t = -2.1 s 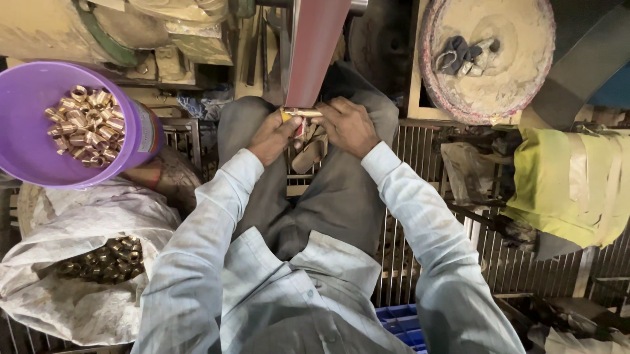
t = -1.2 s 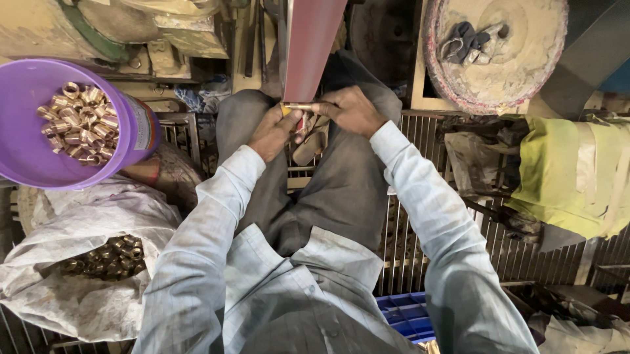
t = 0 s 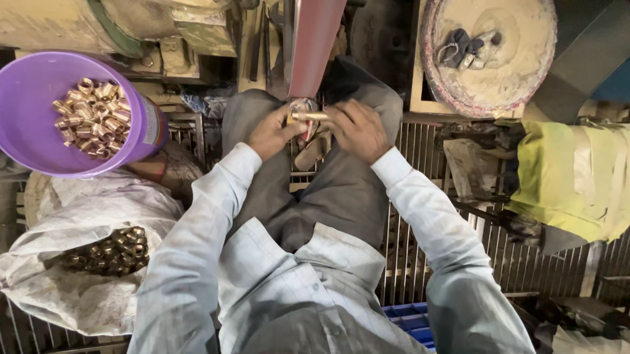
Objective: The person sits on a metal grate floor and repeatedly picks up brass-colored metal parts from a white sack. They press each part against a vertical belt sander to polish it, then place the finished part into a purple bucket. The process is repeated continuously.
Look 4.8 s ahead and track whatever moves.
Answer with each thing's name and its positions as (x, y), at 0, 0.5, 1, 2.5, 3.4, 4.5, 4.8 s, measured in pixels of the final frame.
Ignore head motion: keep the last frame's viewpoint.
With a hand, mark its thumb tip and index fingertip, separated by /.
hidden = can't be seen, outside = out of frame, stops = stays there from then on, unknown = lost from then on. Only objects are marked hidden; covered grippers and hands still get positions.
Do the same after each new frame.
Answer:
brass-colored holding rod: (318, 116) (313, 103) (311, 103) (328, 156) (313, 103) stops
yellow and red hand tool: (294, 118) (290, 110) (290, 109) (295, 152) (291, 110) stops
short brass sleeve fitting: (300, 115) (298, 103) (295, 103) (304, 154) (297, 103) stops
left hand: (304, 126)/(311, 118) (302, 109)/(313, 109) (302, 108)/(309, 111) (304, 164)/(303, 136) (303, 108)/(309, 109) stops
right hand: (328, 123)/(328, 110) (321, 109)/(321, 97) (318, 104)/(320, 98) (332, 166)/(333, 145) (325, 108)/(321, 96) (320, 109)/(318, 96) (319, 106)/(319, 102)

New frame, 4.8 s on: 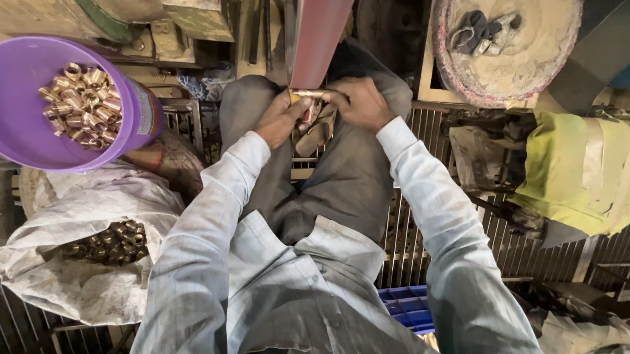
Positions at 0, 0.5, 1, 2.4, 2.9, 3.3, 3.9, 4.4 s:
brass-colored holding rod: (320, 94) (317, 137) (268, 222) (263, 212) (268, 210) (264, 211) (263, 225) (300, 207)
yellow and red hand tool: (296, 100) (289, 132) (236, 201) hidden hidden hidden (120, 268) (243, 225)
short brass sleeve fitting: (303, 93) (297, 129) (252, 210) hidden hidden hidden hidden hidden
left hand: (309, 99)/(317, 101) (299, 141)/(304, 116) (249, 200)/(257, 193) (136, 224)/(127, 213) (152, 207)/(131, 207) (157, 207)/(145, 209) (151, 262)/(134, 255) (267, 233)/(262, 212)
right hand: (327, 95)/(327, 90) (327, 131)/(325, 151) (266, 212)/(269, 235) (269, 226)/(272, 223) (272, 223)/(275, 223) (266, 223)/(269, 223) (255, 239)/(256, 220) (282, 226)/(279, 209)

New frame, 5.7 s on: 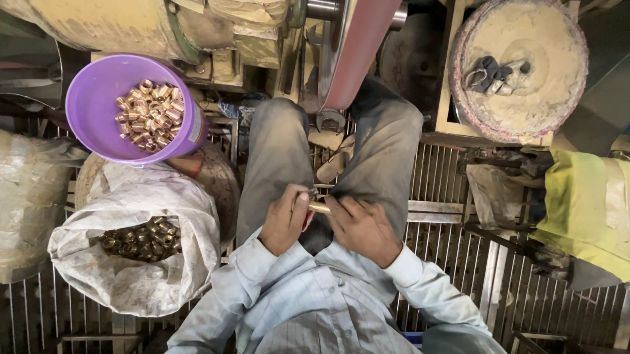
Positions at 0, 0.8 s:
brass-colored holding rod: (322, 208) (333, 221)
right hand: (329, 215)/(327, 198) (324, 213)/(319, 223)

